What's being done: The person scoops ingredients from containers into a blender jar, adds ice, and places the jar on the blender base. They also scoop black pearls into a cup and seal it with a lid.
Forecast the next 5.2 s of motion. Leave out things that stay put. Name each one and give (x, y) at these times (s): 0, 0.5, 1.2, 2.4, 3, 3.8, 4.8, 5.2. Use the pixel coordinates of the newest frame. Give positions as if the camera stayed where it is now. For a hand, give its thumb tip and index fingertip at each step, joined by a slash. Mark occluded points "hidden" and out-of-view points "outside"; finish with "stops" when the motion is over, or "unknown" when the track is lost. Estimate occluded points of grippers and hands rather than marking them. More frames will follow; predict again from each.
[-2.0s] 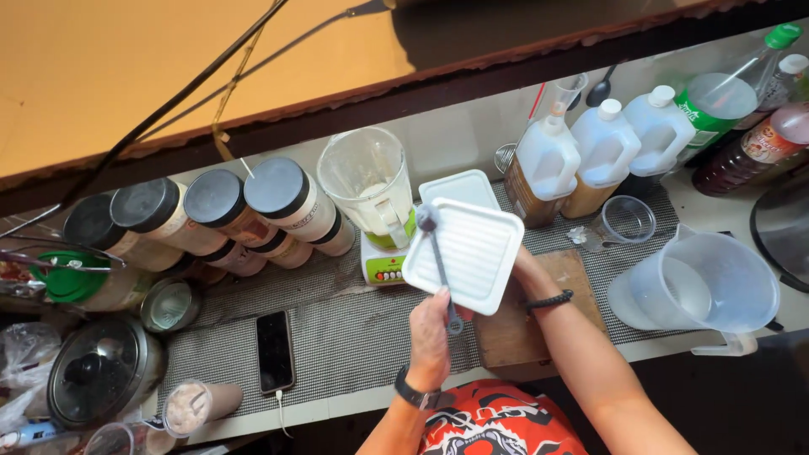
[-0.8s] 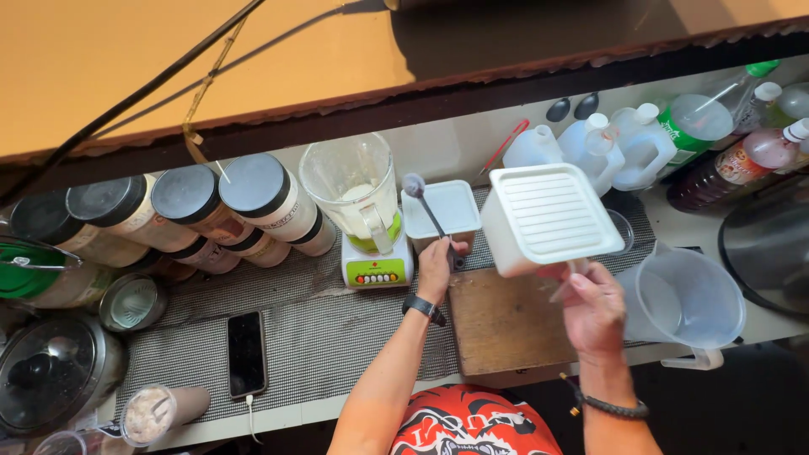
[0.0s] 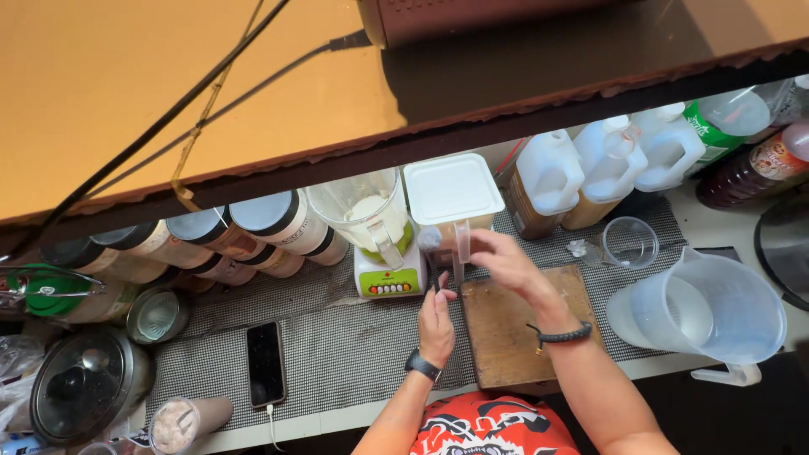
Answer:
white ribbed square lid: (453, 188) (459, 193) (461, 205) (540, 306) (523, 320) stops
black long-handled measuring spoon: (434, 263) (449, 249) (446, 260) (444, 284) (492, 190) (486, 174) (467, 219) (488, 148)
left hand: (439, 295)/(444, 280) (454, 273)/(463, 283) (447, 280)/(457, 285) (441, 310)/(452, 315) (440, 337)/(436, 315) (394, 328)/(383, 306) (390, 329)/(372, 307) (394, 331)/(370, 307)
right hand: (470, 257)/(461, 244) (494, 178)/(487, 172) (511, 168)/(502, 156) (530, 358)/(540, 344) (496, 216)/(505, 201) (513, 193)/(504, 187) (488, 226)/(473, 222) (518, 164)/(505, 158)

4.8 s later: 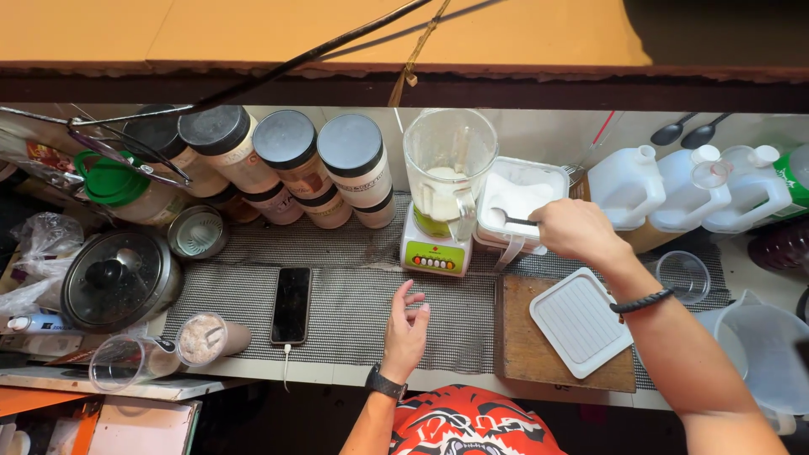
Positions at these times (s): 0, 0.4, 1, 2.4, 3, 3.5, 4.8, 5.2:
white ribbed square lid: (583, 322) (583, 322) (583, 322) (583, 322) (574, 331) (573, 317) (542, 192) (538, 194)
black long-handled measuring spoon: (518, 221) (562, 155) (536, 149) (547, 219) (540, 223) (561, 232) (645, 248) (619, 176)
left hand: (425, 306)/(410, 282) (427, 309)/(407, 282) (442, 307)/(419, 263) (533, 262)/(517, 246) (544, 338)/(534, 308) (544, 365)/(551, 358) (548, 227)/(550, 202) (557, 236)/(558, 208)
right hand: (550, 229)/(533, 223) (603, 173)/(589, 164) (569, 178)/(559, 160) (619, 330)/(621, 312) (592, 237)/(581, 214) (624, 241)/(620, 235) (682, 243)/(679, 232) (640, 130)/(628, 135)

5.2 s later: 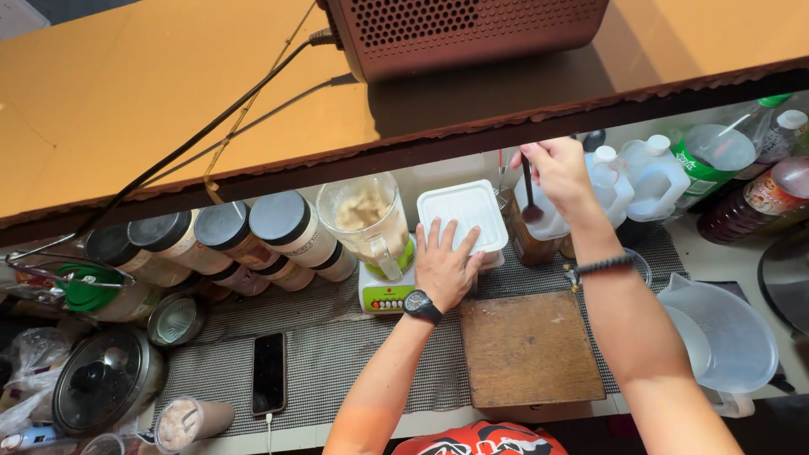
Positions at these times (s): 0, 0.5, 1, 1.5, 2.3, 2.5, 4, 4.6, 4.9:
black long-handled measuring spoon: (528, 187) (515, 167) hidden hidden hidden hidden (499, 171) stops
clear plastic cup: (636, 268) (636, 268) (636, 268) (636, 268) (636, 268) (636, 268) (636, 268) (446, 407) outside
left hand: (480, 254)/(476, 227) (481, 250)/(475, 224) (425, 351)/(407, 326) outside outside outside outside outside outside
right hand: (525, 146)/(518, 152) (514, 115)/(509, 123) (498, 230)/(488, 204) (370, 448)/(362, 434) outside outside (532, 340)/(548, 315) (470, 433)/(464, 403) outside

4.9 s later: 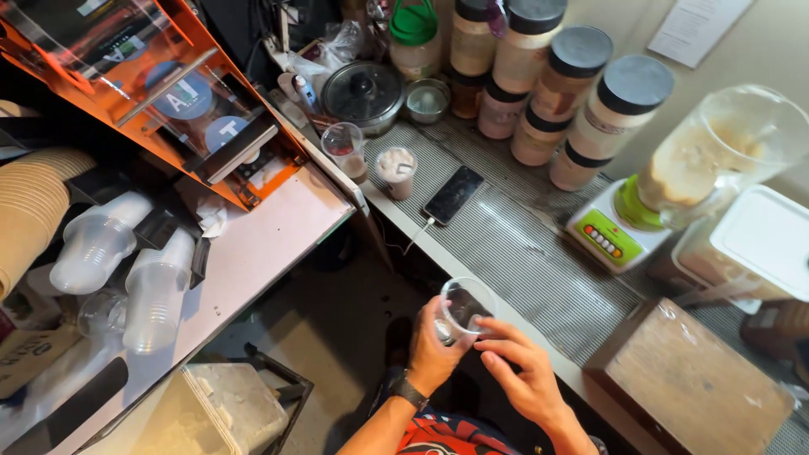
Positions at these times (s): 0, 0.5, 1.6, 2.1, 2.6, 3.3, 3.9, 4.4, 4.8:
clear plastic cup: (463, 310) (330, 209) (368, 201) (512, 219) (515, 224) (511, 216) stops
dark pot of black pearls: (363, 101) (363, 101) (482, 187) (547, 313) stops
glass pot lid with black knob: (362, 92) (362, 92) (485, 184) (548, 313) (576, 297) (658, 387) stops
metal spoon: hidden hidden hidden hidden hidden (546, 282) (555, 279) (542, 289) (530, 295)
left hand: (472, 339)/(446, 296) (365, 235)/(332, 203) (390, 239)/(383, 194) (512, 248)/(506, 215) (511, 253)/(498, 213) (503, 276)/(493, 285) (509, 271)/(500, 276) stops
right hand: (485, 359)/(479, 340) (407, 106)/(403, 105) (535, 196)/(530, 189) (579, 350)/(588, 354) (585, 300)/(604, 284) (529, 314)/(539, 323) (569, 297)/(567, 301) (557, 310)/(547, 302) (535, 308)/(530, 307)

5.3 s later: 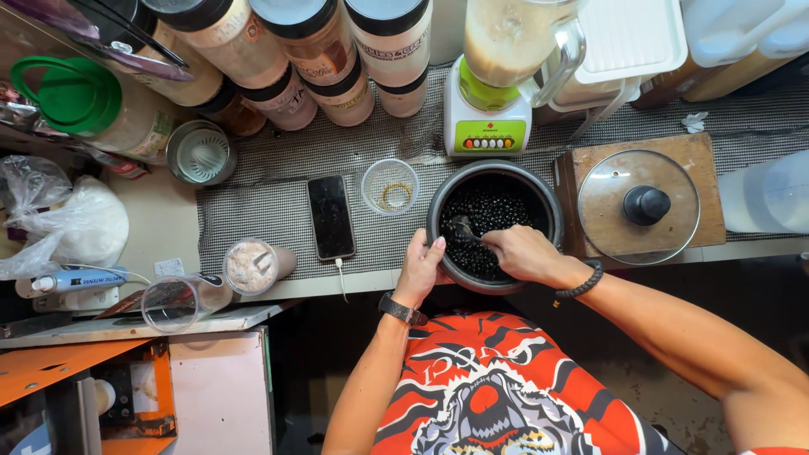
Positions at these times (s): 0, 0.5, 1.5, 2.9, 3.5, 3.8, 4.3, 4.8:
clear plastic cup: (391, 188) (391, 188) (391, 188) (391, 188) (411, 213) (399, 205) (380, 174) (380, 174)
metal spoon: (471, 235) (492, 234) (468, 245) (461, 193) (430, 234) (495, 235) stops
left hand: (442, 237)/(442, 243) (438, 238)/(438, 247) (439, 239)/(442, 247) (411, 232)/(351, 219) (428, 212)/(383, 197) (426, 210)/(370, 185) (405, 277)/(363, 262) (293, 420)/(254, 442)
right hand: (491, 246)/(484, 244) (522, 244)/(513, 251) (485, 257)/(478, 248) (484, 221)/(473, 201) (466, 266)/(446, 237) (527, 256)/(512, 239) (462, 187)/(467, 146) (430, 192)/(432, 162)

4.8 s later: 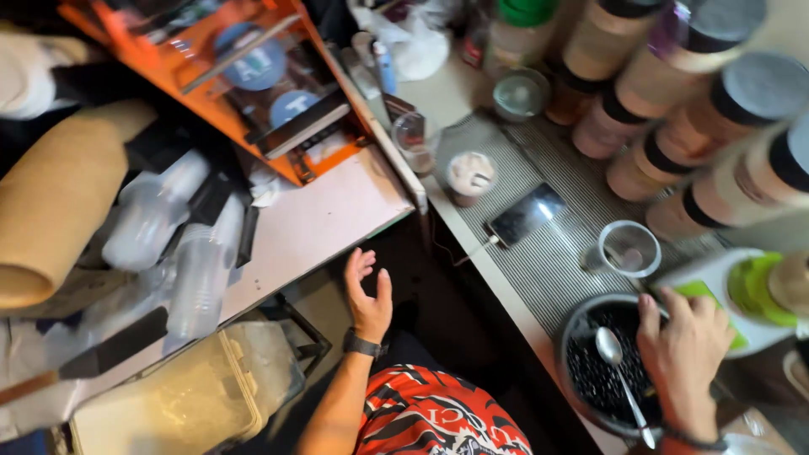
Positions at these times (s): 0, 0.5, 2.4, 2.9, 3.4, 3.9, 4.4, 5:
cup sealer lever handle: hidden hidden outside (381, 20) outside outside hidden hidden
metal sliding sealer tray: (308, 128) (308, 128) (308, 128) (308, 128) (308, 128) (309, 130) (338, 151) (358, 192)
left hand: (383, 271)/(358, 249) (283, 182)/(254, 168) outside outside (189, 90)/(162, 67) (311, 170)/(296, 154) (340, 197)/(336, 186) (362, 204)/(338, 191)
right hand: (640, 303)/(665, 294) (364, 170)/(359, 160) outside (430, 46)/(432, 80) (425, 20)/(426, 63) outside outside (324, 167)/(316, 135)

